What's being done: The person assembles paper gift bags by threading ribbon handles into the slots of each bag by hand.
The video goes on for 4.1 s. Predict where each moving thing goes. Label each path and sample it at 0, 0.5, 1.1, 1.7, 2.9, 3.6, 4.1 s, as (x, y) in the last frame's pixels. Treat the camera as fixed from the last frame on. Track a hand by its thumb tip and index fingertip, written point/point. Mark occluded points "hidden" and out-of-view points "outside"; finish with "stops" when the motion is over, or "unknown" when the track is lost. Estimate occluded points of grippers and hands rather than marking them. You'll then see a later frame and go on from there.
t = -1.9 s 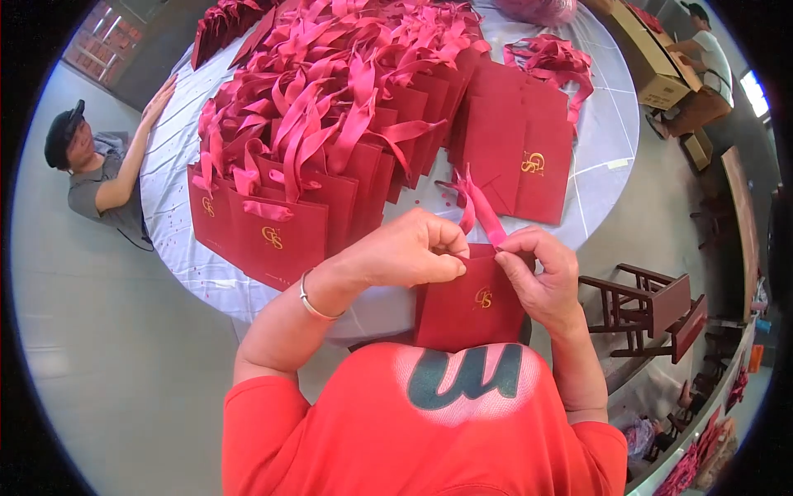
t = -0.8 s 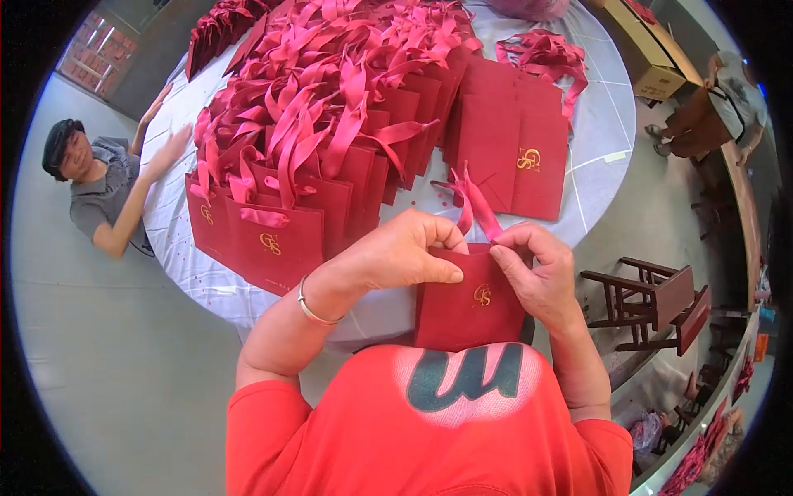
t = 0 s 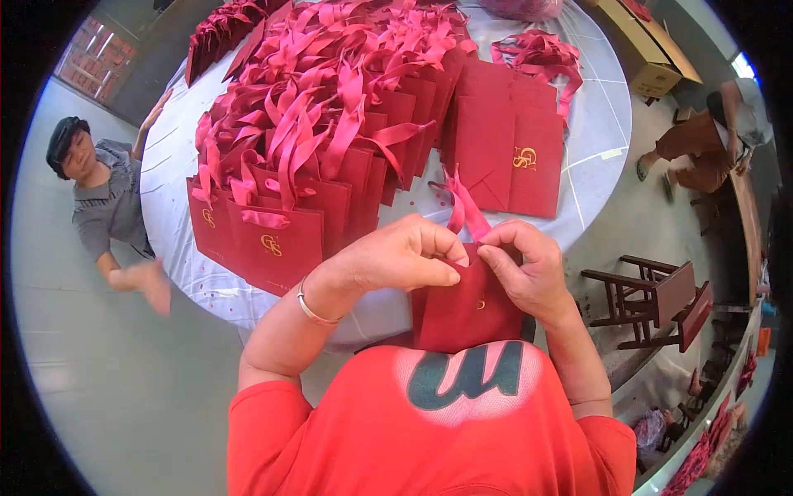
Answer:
pink satin ribbon: (475, 216) (475, 216) (480, 217) (480, 225) (503, 327) (476, 258) (484, 240)
left hand: (456, 287)/(461, 277) (459, 280)/(454, 277) (451, 281)/(454, 266) (446, 278)/(453, 263) (450, 287)/(448, 275) (443, 275)/(442, 264) (446, 245)/(437, 232)
right hand: (480, 251)/(490, 243) (485, 251)/(491, 244) (492, 260)/(501, 254) (474, 285)/(476, 281) (463, 272)/(450, 256) (533, 245)/(539, 251) (529, 271)/(534, 271)

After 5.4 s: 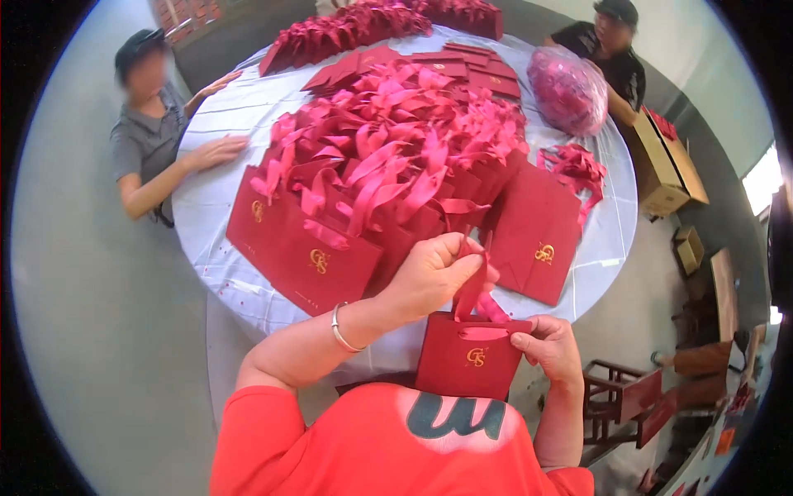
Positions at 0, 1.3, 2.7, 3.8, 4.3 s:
red paper gift bag: (470, 357) (255, 224) stops
pink satin ribbon: (471, 295) (252, 182) stops
red paper gift bag: (533, 242) (533, 242) (482, 345) (457, 343) (453, 344)
left hand: (478, 259)/(486, 253) (278, 267)/(237, 236) (496, 318)/(506, 309) (483, 315)/(473, 308) (476, 314)/(465, 311)
right hand: (515, 336)/(517, 336) (381, 246)/(383, 233) (465, 363)/(455, 352) (576, 244)/(578, 235) (581, 263)/(584, 262)

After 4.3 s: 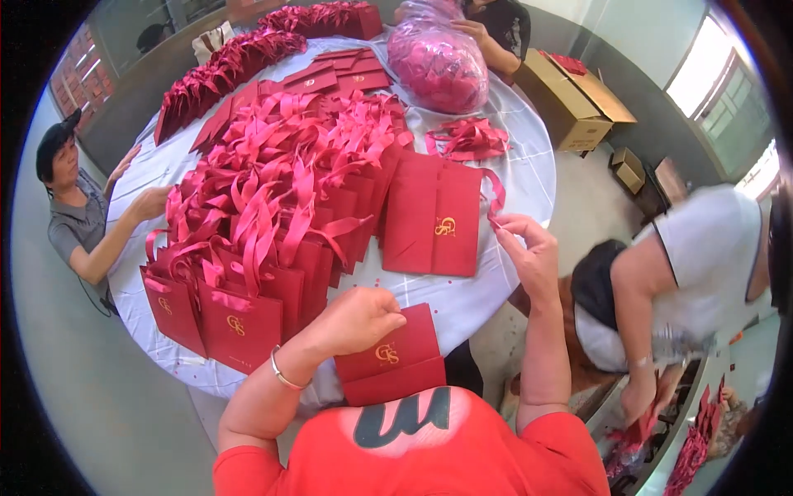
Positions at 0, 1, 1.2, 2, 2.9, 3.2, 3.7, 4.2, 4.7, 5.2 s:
red paper gift bag: (390, 356) (395, 354) (396, 358) (396, 359) (395, 359) (396, 361) (392, 361) (384, 362) (402, 381) (417, 383)
pink satin ribbon: (496, 195) (462, 273) (461, 274) (464, 277) (471, 283) (471, 283) (469, 284) (451, 283) (433, 349) (433, 360)
left hand: (402, 320)/(392, 320) (406, 324)/(412, 326) (408, 334)/(411, 331) (404, 342)/(409, 333) (402, 330)/(405, 325) (402, 331)/(407, 324) (405, 329)/(408, 323) (403, 324)/(406, 316) (429, 341)/(421, 329) (431, 347)/(425, 343)
right hand: (498, 234)/(501, 231) (421, 314)/(420, 304) (416, 314)/(416, 306) (412, 316)/(411, 307) (436, 331)/(435, 323) (434, 332)/(434, 326) (433, 342)/(435, 340) (424, 324)/(424, 319) (436, 313)/(431, 304) (431, 332)/(416, 324)

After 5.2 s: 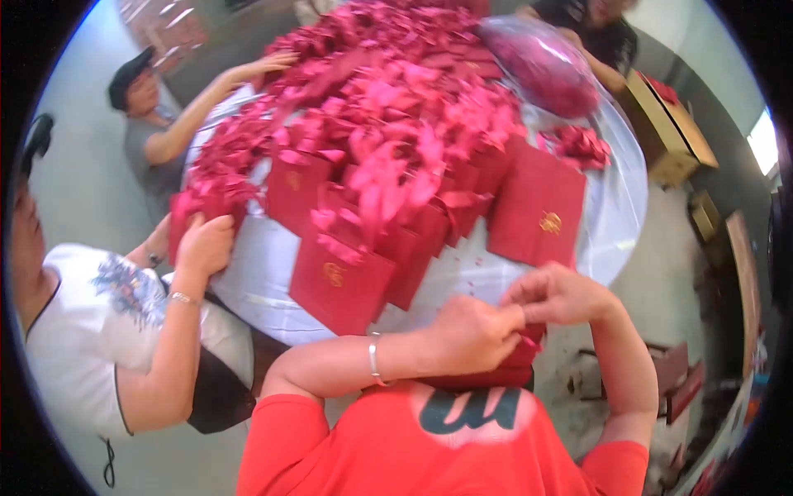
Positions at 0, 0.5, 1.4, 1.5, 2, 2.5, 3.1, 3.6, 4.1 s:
red paper gift bag: (496, 366) (494, 359) (477, 350) (478, 350) (477, 349) (478, 350) (482, 346) (500, 341) (502, 338)
pink satin ribbon: (528, 341) (529, 331) (515, 328) (515, 329) (560, 323) (550, 333) (524, 330) (544, 334) (546, 333)
left hand: (514, 334)/(509, 329) (507, 332)/(508, 322) (495, 314)/(496, 304) (495, 314)/(496, 305) (496, 311)/(493, 309) (497, 307)/(500, 298) (486, 303)/(494, 300) (485, 307)/(493, 303) (484, 299)/(493, 292)
right hand: (516, 319)/(502, 310) (508, 276)/(509, 269) (538, 328)/(545, 347) (533, 333)/(537, 353) (598, 331)/(607, 319) (606, 311)/(614, 279) (515, 307)/(517, 295) (534, 303)/(534, 295) (531, 300)/(529, 294)

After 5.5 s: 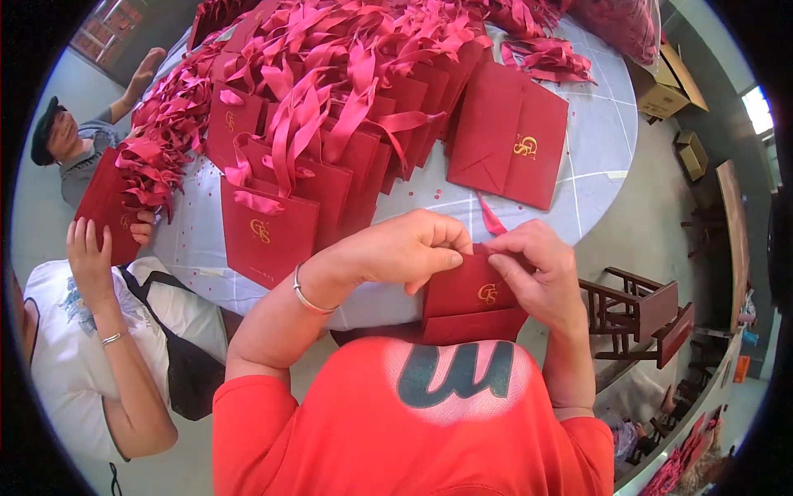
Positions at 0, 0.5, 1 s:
left hand: (463, 261)/(465, 262) (468, 273)/(473, 276) (464, 272)/(458, 269)

